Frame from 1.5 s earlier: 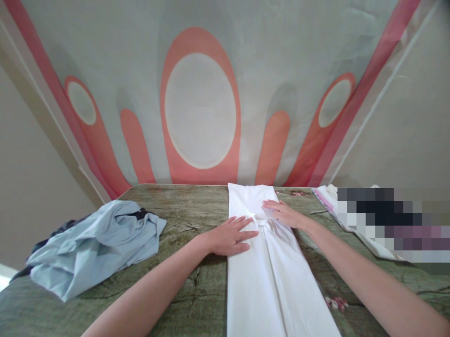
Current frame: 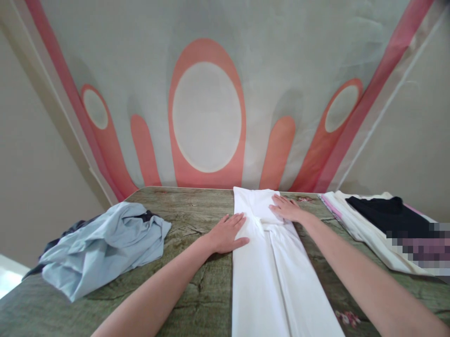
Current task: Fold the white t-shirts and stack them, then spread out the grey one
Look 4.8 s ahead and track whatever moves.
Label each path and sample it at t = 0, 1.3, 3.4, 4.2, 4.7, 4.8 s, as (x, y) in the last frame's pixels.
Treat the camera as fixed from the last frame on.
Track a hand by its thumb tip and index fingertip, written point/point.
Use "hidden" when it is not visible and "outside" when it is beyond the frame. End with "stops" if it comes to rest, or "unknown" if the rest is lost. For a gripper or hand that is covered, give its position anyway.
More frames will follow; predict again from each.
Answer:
white t-shirt: (270, 252) (278, 258) (301, 243) (304, 245) stops
right hand: (270, 207)/(272, 198) (291, 266)/(280, 242) unknown

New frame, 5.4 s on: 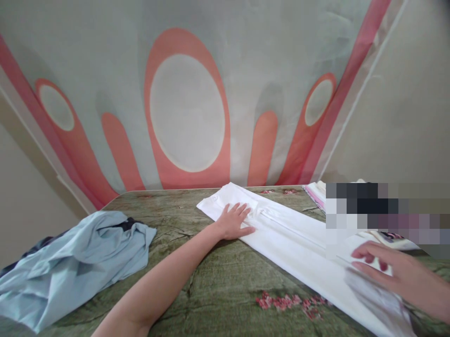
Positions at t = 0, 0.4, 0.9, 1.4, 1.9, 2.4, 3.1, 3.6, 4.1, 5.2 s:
white t-shirt: (290, 241) (285, 236) (283, 236) (269, 244) (249, 247) (248, 247) (248, 246) (250, 248) stops
left hand: (254, 230)/(252, 210) (234, 214)/(233, 202) (224, 218)/(222, 207) (222, 206)/(219, 199) (227, 197)/(228, 192) (232, 201)/(227, 192) (230, 202)/(231, 197) (240, 213)/(234, 201) (235, 233)/(231, 216) (236, 238)/(240, 228)
right hand: (356, 265)/(354, 265) (308, 242)/(300, 233) (308, 240)/(299, 234) (306, 268)/(296, 259) (267, 270)/(279, 274) (247, 190)/(247, 186) (246, 191)/(242, 187) (241, 197)/(243, 190) (251, 217)/(243, 213) (260, 215)/(248, 215)

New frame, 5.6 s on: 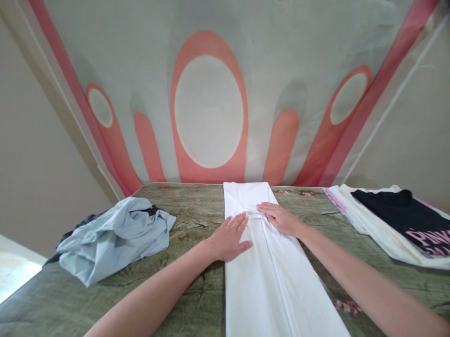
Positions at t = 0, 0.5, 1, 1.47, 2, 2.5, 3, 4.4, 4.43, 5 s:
white t-shirt: (264, 247) (264, 247) (262, 246) (262, 245) (262, 245) (262, 245) (263, 244) (266, 248) (266, 248) (276, 237)
right hand: (268, 215)/(256, 211) (270, 215)/(259, 213) (250, 218)/(247, 219) (250, 215)/(251, 217) (252, 215)/(250, 213) (251, 226)/(252, 227) (270, 216)/(262, 217) (277, 224)/(272, 213) (277, 224)/(273, 213) (286, 215)/(284, 206)

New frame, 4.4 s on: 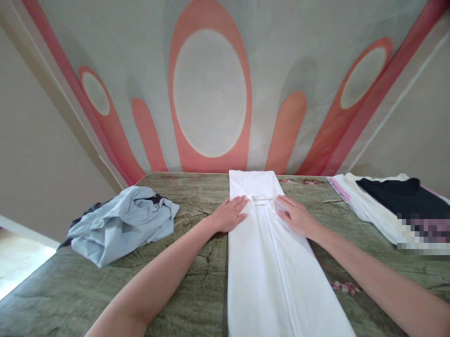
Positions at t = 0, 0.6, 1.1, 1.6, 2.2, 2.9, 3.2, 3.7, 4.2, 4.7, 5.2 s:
white t-shirt: (268, 234) (277, 223) (278, 224) (278, 213) (279, 205) (279, 205) (279, 205) (280, 205) (280, 205) (279, 201) (278, 195)
left hand: (247, 215)/(250, 201) (259, 204)/(257, 192) (247, 243)/(251, 225) (250, 231)/(253, 215) (257, 257)/(263, 246) (252, 271)/(256, 262) (255, 269)/(253, 269) (258, 271)/(257, 271) (254, 270)/(250, 272) (256, 263)/(263, 244) (260, 243)/(259, 241)
right hand: (279, 211)/(275, 201) (288, 203)/(286, 194) (290, 204)/(289, 196) (282, 223)/(281, 207) (284, 225)/(278, 210) (285, 244)/(274, 228) (285, 243)/(275, 228) (285, 243)/(274, 228) (290, 250)/(278, 246) (286, 243)/(275, 240) (287, 232)/(276, 229)

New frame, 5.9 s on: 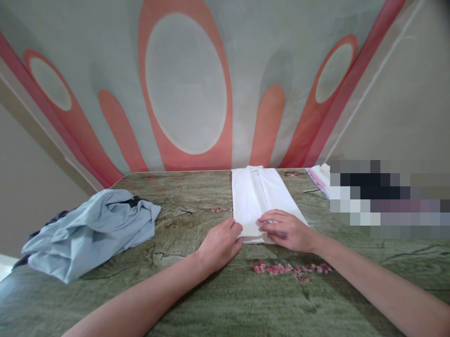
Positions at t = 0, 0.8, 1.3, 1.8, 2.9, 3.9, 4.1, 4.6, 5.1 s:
white t-shirt: (259, 190) (259, 190) (259, 191) (259, 190) (258, 190) (259, 191) (259, 191) (259, 196) (259, 205)
left hand: (240, 239)/(240, 236) (239, 244)/(241, 240) (241, 239)/(239, 239) (240, 240)/(235, 242) (241, 243)/(239, 244) (239, 251)/(240, 244) (239, 245)/(237, 245) (234, 256)/(235, 257) (232, 285)/(234, 288)
right hand: (271, 237)/(260, 232) (272, 240)/(262, 233) (271, 239)/(262, 233) (270, 238)/(263, 233) (270, 236)/(264, 235) (272, 245)/(265, 241) (272, 247)/(264, 240) (274, 263)/(263, 256) (285, 301)/(269, 288)

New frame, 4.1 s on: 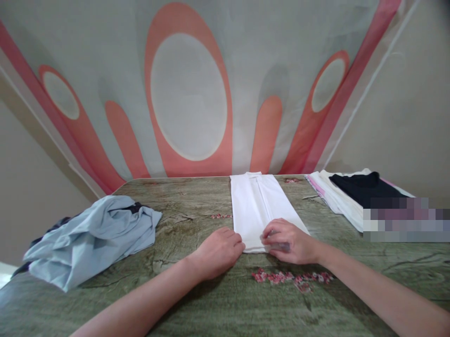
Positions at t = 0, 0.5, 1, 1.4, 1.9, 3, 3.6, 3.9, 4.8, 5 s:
white t-shirt: (259, 198) (259, 203) (259, 212) (259, 213) (260, 213) (260, 214) (258, 208) (259, 209) (261, 233) (262, 235)
left hand: (240, 252)/(238, 253) (235, 264)/(235, 265) (233, 294)/(235, 297) (250, 267)/(257, 257) (257, 285)/(271, 267) (256, 258)/(264, 246) (256, 242)/(258, 222) (261, 258)/(262, 230) outside/(266, 276) (262, 271)/(265, 243)
right hand: (273, 254)/(264, 247) (275, 271)/(264, 264) (287, 311)/(270, 297) (288, 311)/(272, 306) (276, 230)/(267, 215) (271, 240)/(263, 218) (267, 232)/(261, 211) (268, 233)/(261, 212) (272, 278)/(266, 251) (278, 234)/(269, 221)

